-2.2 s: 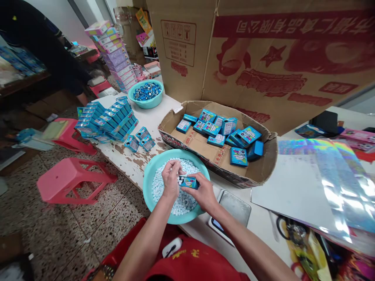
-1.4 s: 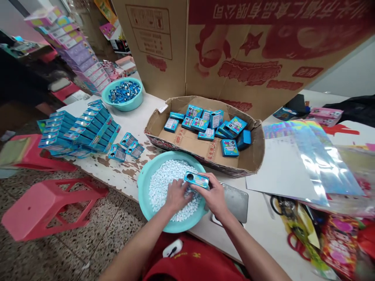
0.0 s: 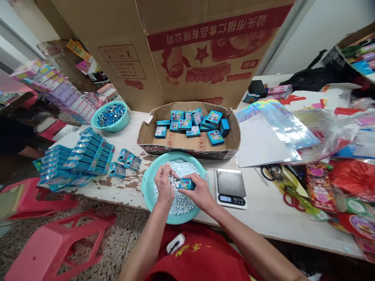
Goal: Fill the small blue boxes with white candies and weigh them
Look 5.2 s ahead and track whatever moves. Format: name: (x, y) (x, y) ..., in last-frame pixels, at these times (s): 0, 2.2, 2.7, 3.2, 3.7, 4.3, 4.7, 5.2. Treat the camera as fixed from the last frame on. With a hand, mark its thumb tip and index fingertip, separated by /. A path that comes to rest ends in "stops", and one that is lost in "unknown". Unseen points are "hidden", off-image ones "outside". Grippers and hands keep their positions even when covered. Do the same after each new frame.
small blue candy box: (186, 184) (237, 177) stops
small blue candy box: (161, 132) hidden (213, 194) (204, 196) (182, 187) (179, 182) (179, 180) (183, 180)
right hand: (178, 191)/(182, 181) (237, 182)/(243, 175) (209, 200)/(213, 180) (202, 201)/(203, 180) (179, 191)/(181, 182) (177, 188)/(179, 179) stops

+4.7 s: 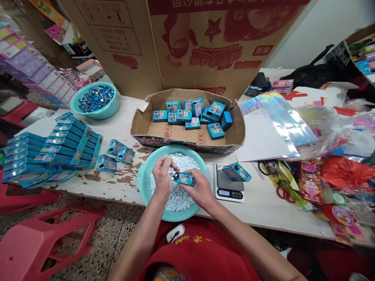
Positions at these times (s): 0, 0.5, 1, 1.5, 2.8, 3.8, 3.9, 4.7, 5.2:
small blue candy box: (184, 179) (188, 179) (192, 176) (200, 175) (183, 181) (257, 201) (269, 204) (284, 215) (281, 215)
left hand: (170, 158)/(172, 163) (174, 158)/(176, 161) (168, 157)/(170, 158) (183, 176)/(181, 177) (173, 158)/(175, 165) (194, 161)/(190, 166) (207, 154)/(203, 162) (255, 146)/(252, 156) (250, 145)/(247, 153)
right hand: (181, 185)/(183, 175) (183, 185)/(185, 175) (189, 182)/(193, 172) (197, 180)/(202, 171) (181, 186)/(183, 176) (255, 204)/(258, 198) (266, 205)/(270, 200) (281, 214)/(286, 213) (278, 213)/(283, 212)

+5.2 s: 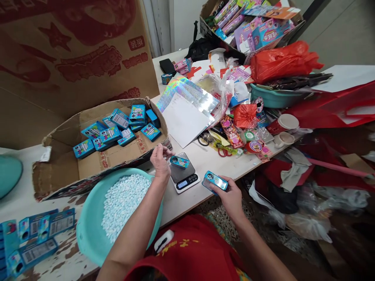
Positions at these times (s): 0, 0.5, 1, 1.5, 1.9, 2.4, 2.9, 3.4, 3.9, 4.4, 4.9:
small blue candy box: (216, 183) (212, 179) (212, 178) (214, 177) (221, 179) (218, 176) (214, 174) (217, 178) (222, 180) (221, 178) (217, 177)
left hand: (161, 145)/(165, 150) (143, 202)/(139, 198) (121, 203)/(125, 203) (161, 145)/(163, 158) (168, 141)/(172, 150) (143, 157)/(145, 165) (141, 198)/(138, 197) (172, 162)/(177, 162) (174, 159)/(180, 159) (145, 188)/(143, 188) (139, 201)/(137, 201)
right hand: (212, 184)/(218, 178) (209, 181)/(216, 174) (208, 180)/(215, 173) (211, 178)/(217, 173) (218, 180)/(223, 175) (215, 177)/(221, 171) (211, 176)/(217, 170) (214, 179)/(220, 174) (219, 180)/(224, 175) (218, 179)/(224, 174) (214, 178)/(219, 172)

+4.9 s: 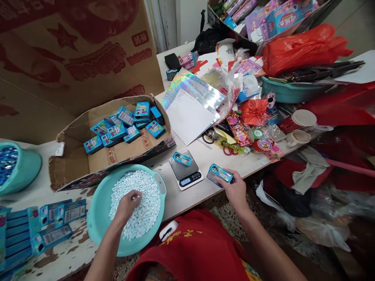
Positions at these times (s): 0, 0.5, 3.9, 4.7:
small blue candy box: (220, 175) (222, 176) (129, 208) (128, 208)
left hand: (143, 195)/(141, 195) (158, 175)/(160, 174) (84, 231)/(96, 228) (85, 205)/(100, 211)
right hand: (217, 176)/(223, 170) (219, 178)/(225, 172) (124, 218)/(128, 203) (128, 214)/(123, 206)

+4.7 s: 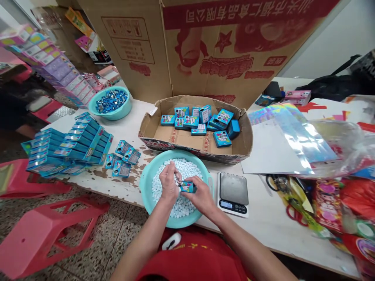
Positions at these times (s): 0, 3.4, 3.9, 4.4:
small blue candy box: (187, 187) hidden hidden (242, 183)

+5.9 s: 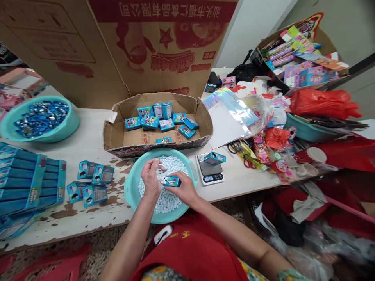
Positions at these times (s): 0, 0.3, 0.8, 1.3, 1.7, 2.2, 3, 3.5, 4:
small blue candy box: (172, 181) (171, 180) (168, 182) (174, 179) (188, 175) (177, 181) stops
left hand: (157, 161)/(158, 163) (155, 160)/(157, 163) (154, 166)/(157, 167) (155, 161)/(160, 163) (179, 167)/(176, 163) (161, 174)/(162, 177) (159, 161)/(160, 165) (160, 163)/(162, 167) (166, 163)/(168, 167)
right hand: (166, 188)/(170, 178) (166, 187)/(169, 177) (163, 188)/(165, 178) (171, 185)/(173, 176) (185, 182)/(187, 170) (174, 186)/(176, 177) (171, 186)/(171, 177) (170, 189)/(171, 178) (172, 190)/(174, 179)

